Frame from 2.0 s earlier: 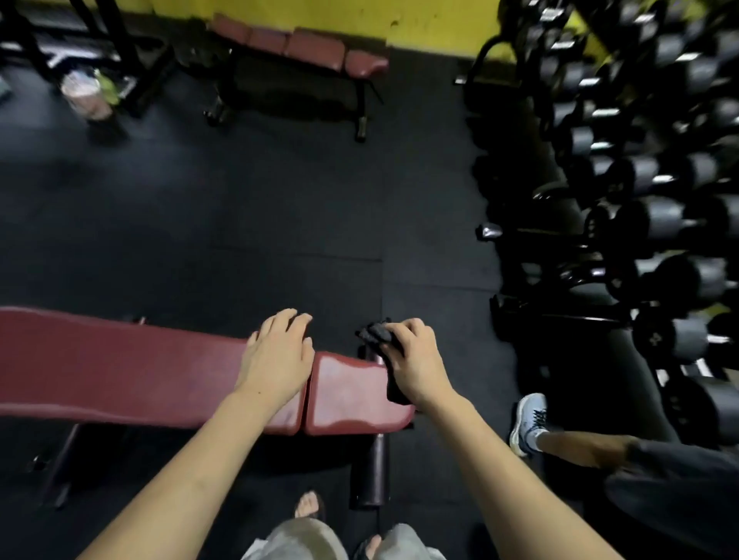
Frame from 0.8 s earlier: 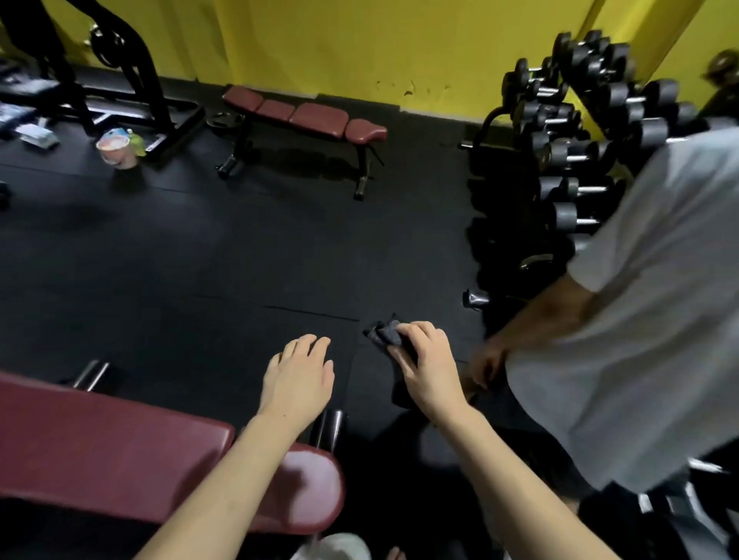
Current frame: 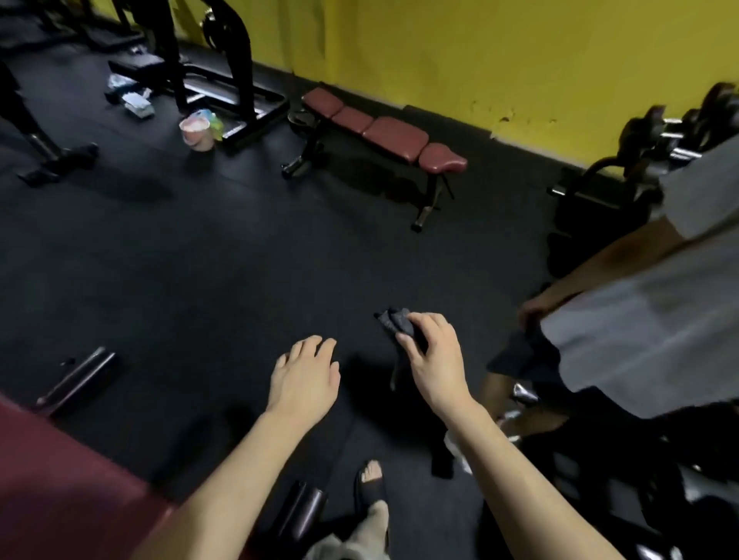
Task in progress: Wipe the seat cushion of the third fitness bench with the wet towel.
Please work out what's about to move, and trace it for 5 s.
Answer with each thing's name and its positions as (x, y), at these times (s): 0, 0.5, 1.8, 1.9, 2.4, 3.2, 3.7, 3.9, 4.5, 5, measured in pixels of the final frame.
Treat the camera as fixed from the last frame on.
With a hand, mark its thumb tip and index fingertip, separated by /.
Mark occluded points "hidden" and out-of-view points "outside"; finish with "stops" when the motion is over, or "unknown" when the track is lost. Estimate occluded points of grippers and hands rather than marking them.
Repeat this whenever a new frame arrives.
dark gray towel: (398, 328) (419, 191) (352, 53) (349, 50) (331, 42) (325, 79) (318, 89) (320, 90) (322, 91) (316, 88)
left hand: (334, 362)/(331, 338) (373, 198)/(365, 185) (327, 49)/(324, 45) (324, 45)/(321, 41) (314, 42)/(312, 40) (306, 81)/(309, 83) (309, 90)/(312, 93) (308, 94)/(312, 92) (308, 94)/(311, 90) (303, 97)/(306, 96)
right hand: (402, 336)/(405, 322) (423, 196)/(426, 188) (356, 46)/(356, 47) (352, 44)/(353, 44) (334, 40)/(335, 40) (327, 78)/(329, 78) (318, 89)/(322, 88) (321, 91)/(324, 90) (323, 92)/(325, 91) (318, 88)/(320, 87)

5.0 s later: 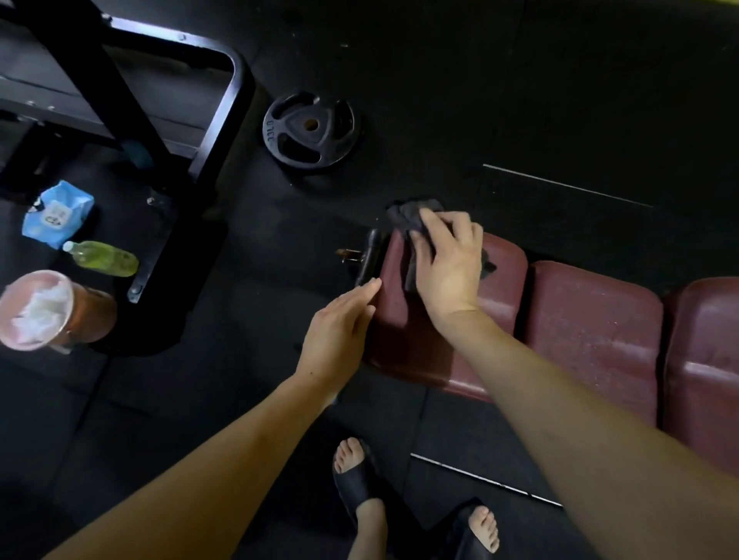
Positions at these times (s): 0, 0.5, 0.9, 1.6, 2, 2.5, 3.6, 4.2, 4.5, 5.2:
dark gray towel: (412, 223) (405, 233) (418, 235) (426, 332) (426, 338) (463, 324) (488, 251) (509, 248) (474, 233) (497, 253)
left hand: (364, 305)/(373, 279) (335, 324)/(347, 304) (351, 315)/(358, 291) (368, 319)/(373, 291) (364, 320)/(375, 295) (405, 315)/(414, 293) (426, 305)/(429, 271) (424, 305)/(426, 272) stops
right hand: (423, 229)/(427, 212) (415, 244)/(417, 226) (436, 237)/(438, 218) (436, 351)/(439, 332) (434, 359)/(436, 339) (481, 340)/(479, 319) (504, 257)/(508, 249) (525, 255)/(530, 243) (490, 235)/(490, 221) (513, 262)/(517, 251)

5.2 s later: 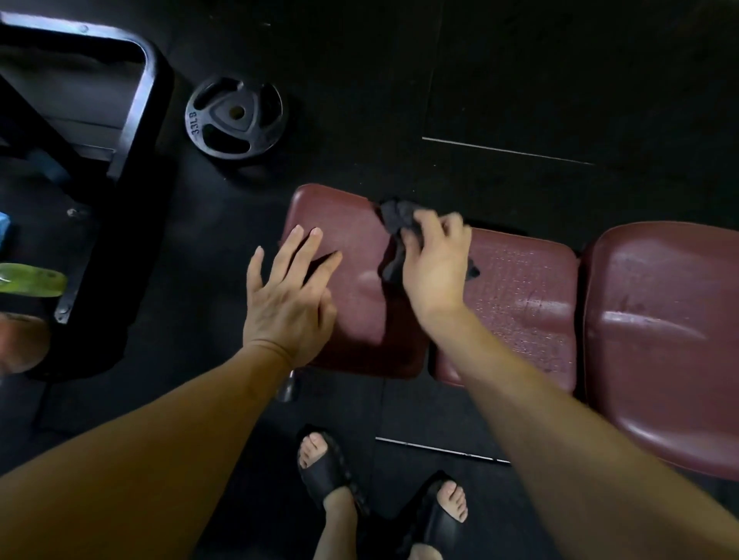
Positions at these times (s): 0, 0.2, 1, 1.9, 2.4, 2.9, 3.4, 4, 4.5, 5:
dark gray towel: (398, 225) (388, 327) (386, 348) (462, 231) (464, 233) (488, 244) (507, 265) (478, 301) (459, 301) (462, 293)
left hand: (321, 292)/(329, 254) (321, 294)/(330, 254) (324, 295)/(333, 255) (418, 259)/(418, 226) (419, 257)/(418, 226) (420, 258)/(418, 228) (418, 259)/(416, 228) (417, 257)/(419, 227) (415, 259)/(420, 227) (398, 302)/(409, 271)
right hand: (415, 232)/(419, 221) (399, 341)/(397, 323) (396, 360)/(393, 339) (478, 236)/(478, 221) (480, 236)/(481, 221) (503, 254)/(505, 236) (515, 280)/(519, 263) (486, 318)/(486, 300) (469, 314)/(470, 300) (468, 307)/(473, 296)

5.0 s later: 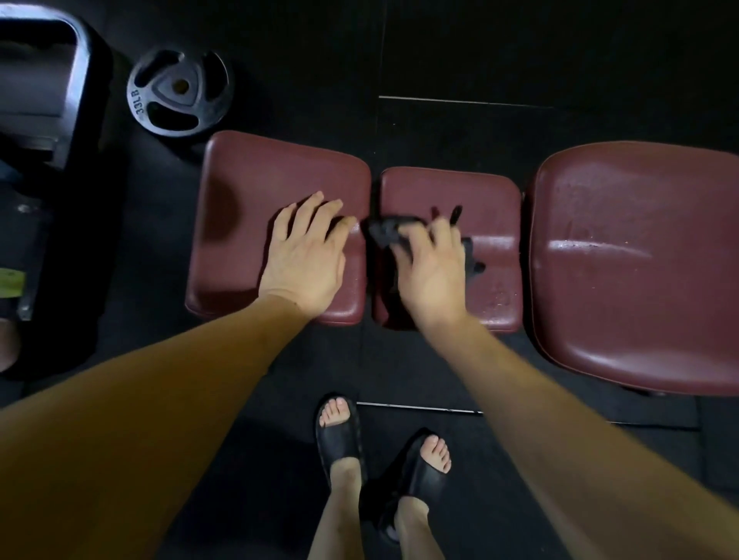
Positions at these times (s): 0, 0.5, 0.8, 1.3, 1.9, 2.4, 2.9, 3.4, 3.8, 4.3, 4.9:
dark gray towel: (396, 233) (470, 278) (454, 279) (490, 252) (436, 278) (401, 199) (390, 188) (435, 296) (536, 271) (552, 164) (564, 195)
left hand: (330, 248)/(340, 216) (341, 255)/(347, 223) (346, 255)/(357, 228) (349, 260)/(363, 235) (346, 254)/(351, 222) (343, 247)/(344, 213) (343, 246)/(346, 218) (344, 253)/(346, 222) (456, 266)/(468, 236) (515, 186)/(504, 167) (515, 190)/(503, 170)
right hand: (403, 247)/(408, 235) (469, 290)/(477, 280) (463, 292)/(467, 278) (499, 260)/(509, 255) (446, 291)/(450, 280) (410, 215)/(412, 201) (401, 193)/(403, 181) (450, 312)/(448, 291) (548, 279)/(552, 261) (566, 161)/(562, 149) (576, 192)/(571, 179)

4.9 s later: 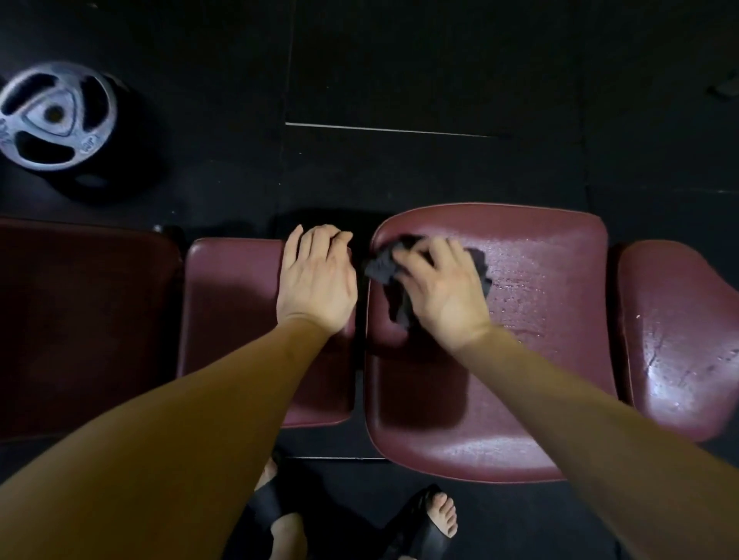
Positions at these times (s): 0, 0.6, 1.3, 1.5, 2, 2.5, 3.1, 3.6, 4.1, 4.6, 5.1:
dark gray towel: (391, 268) (402, 241) (409, 307) (406, 250) (387, 270) (384, 321) (380, 338) (390, 350) (430, 241) (549, 220) (543, 210)
left hand: (343, 261)/(340, 234) (361, 316)/(344, 252) (358, 336)/(346, 258) (357, 331)/(346, 258) (343, 332)/(329, 262) (336, 342)/(323, 281) (335, 394)/(330, 332) (335, 393)/(332, 332) (388, 311)/(385, 264) (425, 297)/(408, 225) (424, 297)/(407, 227)
right hand: (401, 266)/(400, 249) (416, 232)/(420, 221) (420, 321)/(421, 308) (418, 246)/(424, 237) (400, 257)/(403, 248) (397, 306)/(395, 292) (393, 320)/(393, 305) (406, 340)/(406, 321) (435, 261)/(448, 222) (524, 238)/(565, 214) (543, 229)/(561, 201)

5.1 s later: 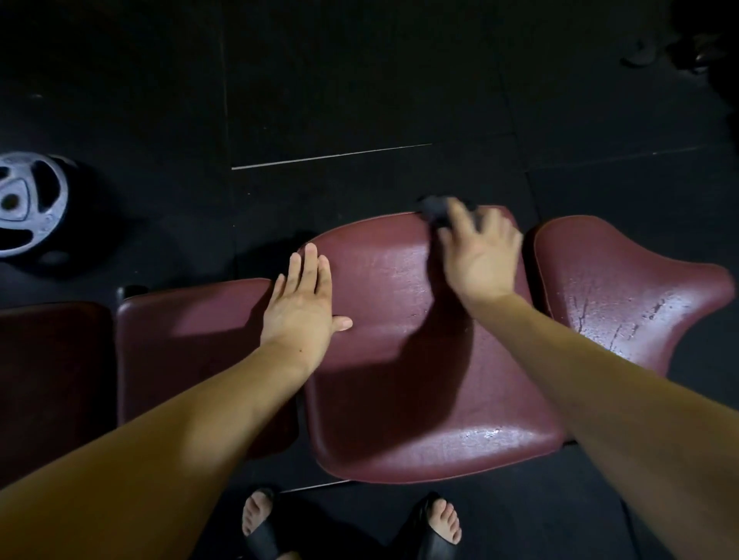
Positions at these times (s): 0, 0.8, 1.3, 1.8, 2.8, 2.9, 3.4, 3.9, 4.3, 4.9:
dark gray towel: (443, 211) (382, 225) (410, 240) (385, 254) (475, 284) (402, 296) (437, 312) (522, 310) (486, 327) (418, 354)
left hand: (348, 313)/(319, 251) (350, 313)/(319, 251) (348, 311)/(319, 252) (347, 313)/(320, 253) (345, 313)/(318, 255) (340, 314)/(320, 265) (360, 345)/(358, 310) (347, 359)/(350, 322) (329, 387)/(327, 347) (283, 445)/(281, 406)
right hand: (446, 229)/(458, 200) (371, 234)/(379, 208) (399, 253)/(416, 227) (376, 269)/(397, 240) (452, 304)/(487, 284) (390, 322)/(417, 289) (427, 336)/(453, 310) (504, 329)/(530, 313) (486, 349)/(502, 320) (429, 377)/(438, 343)

